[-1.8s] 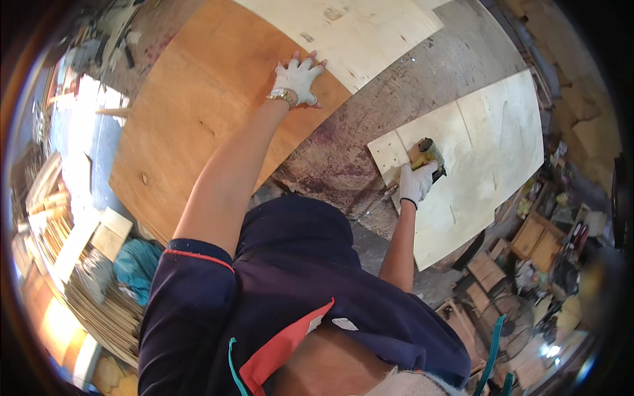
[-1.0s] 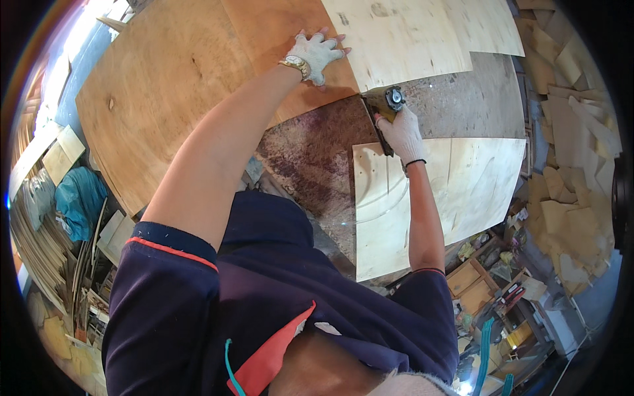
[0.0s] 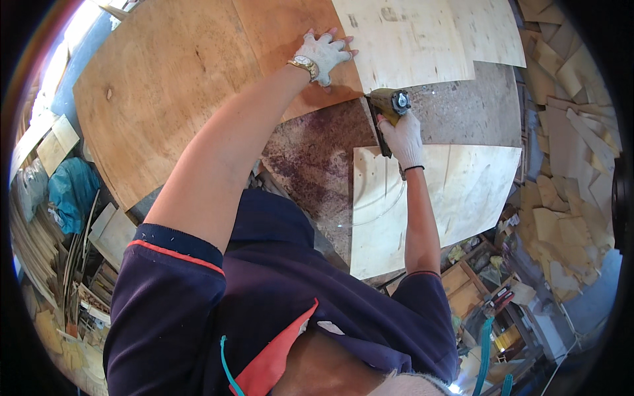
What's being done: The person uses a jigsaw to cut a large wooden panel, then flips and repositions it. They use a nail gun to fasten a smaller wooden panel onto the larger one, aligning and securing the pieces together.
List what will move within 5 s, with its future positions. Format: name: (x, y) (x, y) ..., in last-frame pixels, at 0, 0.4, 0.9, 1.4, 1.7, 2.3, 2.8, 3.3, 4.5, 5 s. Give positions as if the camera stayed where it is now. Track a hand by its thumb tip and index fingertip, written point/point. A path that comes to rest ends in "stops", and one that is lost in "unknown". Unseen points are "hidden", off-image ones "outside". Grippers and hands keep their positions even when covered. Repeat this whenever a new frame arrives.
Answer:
yellow pneumatic nail gun: (390, 109) (388, 105) (385, 97) (380, 86) (382, 87) outside outside outside outside outside
large brown and white plywood panel: (297, 37) (297, 37) (297, 37) (297, 37) (279, 18) (272, 15) (267, 14) (269, 10) (280, 11) (283, 10)
left hand: (321, 88)/(356, 51) (323, 89)/(357, 52) (325, 86)/(360, 51) (127, 146)/(119, 155) (106, 170)/(109, 175) (114, 162)/(120, 171) (115, 167)/(118, 179) (115, 168)/(119, 179) (116, 167)/(121, 174) (116, 167)/(121, 172)
right hand: (381, 117)/(389, 109) (379, 116)/(388, 107) (380, 106)/(391, 98) (378, 98)/(387, 93) (377, 97)/(387, 91) outside outside outside outside outside

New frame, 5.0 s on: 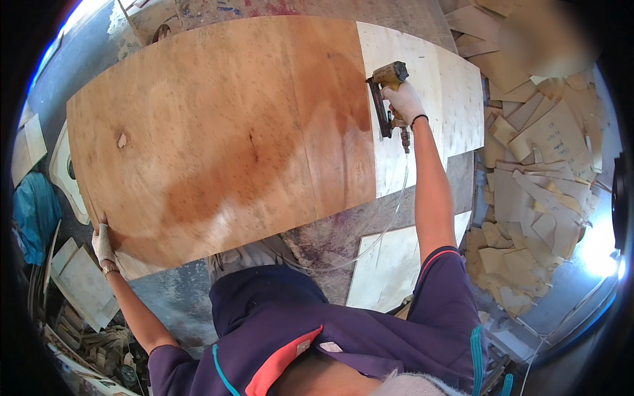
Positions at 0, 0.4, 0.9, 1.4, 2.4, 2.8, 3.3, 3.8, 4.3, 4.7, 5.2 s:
yellow pneumatic nail gun: (387, 85) (391, 101) (385, 112) (390, 132) (390, 160) (391, 171) (387, 181) (388, 192) (386, 192) (403, 235) (386, 250)
large brown and white plywood panel: (325, 105) (326, 106) (321, 112) (324, 106) (322, 102) (323, 106) (319, 105) (321, 106) (317, 104) (313, 104) (304, 97)
left hand: (102, 216)/(105, 221) (101, 213)/(104, 219) (103, 214)/(89, 225) (229, 245)/(222, 211) (227, 220)/(223, 196) (227, 220)/(222, 195) (227, 221)/(222, 195) (228, 221)/(222, 194) (223, 217)/(221, 193) (222, 219)/(221, 197) (222, 228)/(221, 201)
right hand: (384, 91)/(385, 91) (386, 107)/(387, 106) (385, 122)/(385, 119) (386, 139)/(386, 137) (386, 169)/(386, 167) (387, 181)/(386, 178) (384, 191)/(383, 186) (384, 202)/(385, 195) (383, 200)/(386, 193) (394, 240)/(407, 234) (387, 187)/(372, 182)

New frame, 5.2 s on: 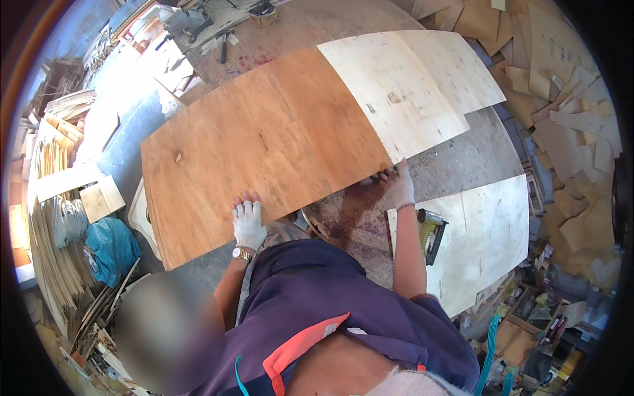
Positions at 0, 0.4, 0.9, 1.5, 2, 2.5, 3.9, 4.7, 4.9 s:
yellow pneumatic nail gun: (430, 230) (430, 230) (430, 230) (430, 230) (430, 230) (430, 230) (430, 230) (434, 222) (432, 204)
large brown and white plywood panel: (322, 119) (321, 124) (344, 217) (259, 96) (266, 98) (267, 94) (306, 122) (334, 139) (329, 135)
left hand: (261, 218)/(256, 194) (251, 234)/(248, 211) (182, 329)/(184, 302) (55, 221)/(44, 214) (79, 212)/(85, 207) (98, 214)/(107, 214) (163, 174)/(167, 182) (171, 245)/(186, 252) (180, 243)/(190, 234)
right hand: (405, 161)/(395, 166) (398, 153)/(392, 152) (505, 206)/(492, 198) outside/(408, 2) outside outside (372, 129)/(380, 117) (421, 232)/(445, 222) (425, 207)/(426, 210)

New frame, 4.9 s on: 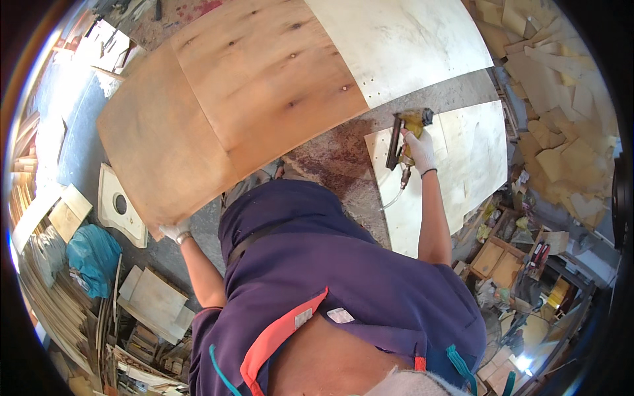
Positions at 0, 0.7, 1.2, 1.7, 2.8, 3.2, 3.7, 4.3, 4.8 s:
yellow pneumatic nail gun: (410, 129) (392, 118) (391, 115) (387, 108) (376, 85) (372, 58) (345, 16) outside outside
large brown and white plywood panel: (287, 69) (294, 72) (295, 72) (296, 73) (298, 79) (299, 78) (306, 87) stops
left hand: (153, 224)/(161, 211) (156, 219)/(163, 209) (155, 220)/(163, 211) (156, 221)/(164, 212) (159, 225)/(167, 216) (160, 225)/(168, 215) (164, 230)/(172, 220) unknown
right hand: (404, 132)/(405, 135) (390, 127)/(399, 114) (388, 122)/(398, 110) (384, 116)/(394, 104) (373, 92)/(382, 81) (368, 66)/(376, 58) unknown

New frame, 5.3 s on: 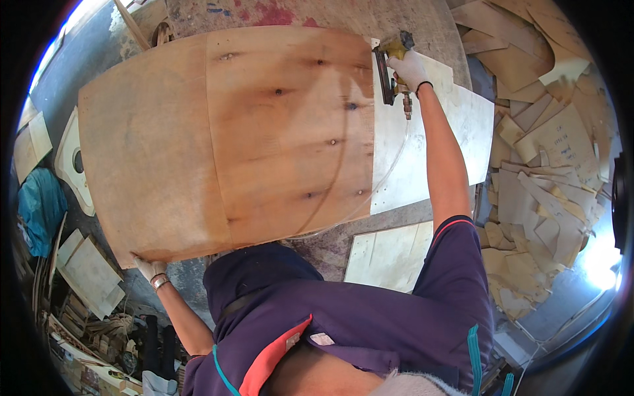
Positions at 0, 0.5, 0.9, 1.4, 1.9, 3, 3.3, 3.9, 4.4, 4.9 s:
yellow pneumatic nail gun: (393, 54) (393, 68) (394, 79) (393, 92) (394, 103) (394, 128) (393, 135) (393, 149) (392, 159) (391, 167)
large brown and white plywood panel: (311, 137) (311, 133) (310, 132) (309, 130) (310, 127) (311, 125) (310, 125) (308, 123) stops
left hand: (129, 251)/(136, 241) (129, 248)/(137, 238) (129, 246)/(135, 236) (128, 245)/(136, 235) (129, 244)/(136, 233) (127, 243)/(135, 233) (127, 242)/(135, 232) (126, 239)/(134, 229) stops
right hand: (388, 59)/(391, 55) (389, 75)/(392, 72) (390, 86)/(393, 82) (389, 98)/(392, 94) (390, 112)/(391, 106) (389, 137)/(392, 130) (389, 145)/(391, 136) (389, 158)/(391, 149) (387, 168)/(390, 160) (386, 176)/(389, 168)

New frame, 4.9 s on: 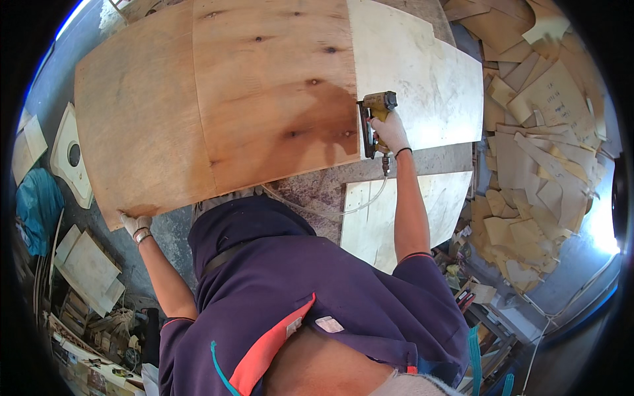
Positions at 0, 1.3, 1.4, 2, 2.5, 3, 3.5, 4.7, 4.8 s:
yellow pneumatic nail gun: (377, 112) (388, 203) (378, 200) hidden hidden hidden hidden hidden hidden
large brown and white plywood panel: (292, 81) (288, 77) (284, 73) (283, 86) (206, 175) (193, 234) (201, 241) (196, 227) (193, 221)
left hand: (115, 208)/(125, 199) (152, 188)/(166, 176) (164, 182)/(180, 173) (192, 173)/(193, 164) (158, 266)/(162, 256) (198, 293)/(194, 284) (214, 286)/(210, 278) (198, 254)/(197, 255) (197, 262)/(186, 261)
right hand: (374, 120)/(376, 114) (376, 207)/(396, 202) (369, 205)/(388, 200) (382, 146)/(367, 136) (353, 176)/(344, 160) (317, 211)/(309, 192) (417, 170)/(395, 135) (329, 176)/(329, 154) (319, 183)/(320, 160)

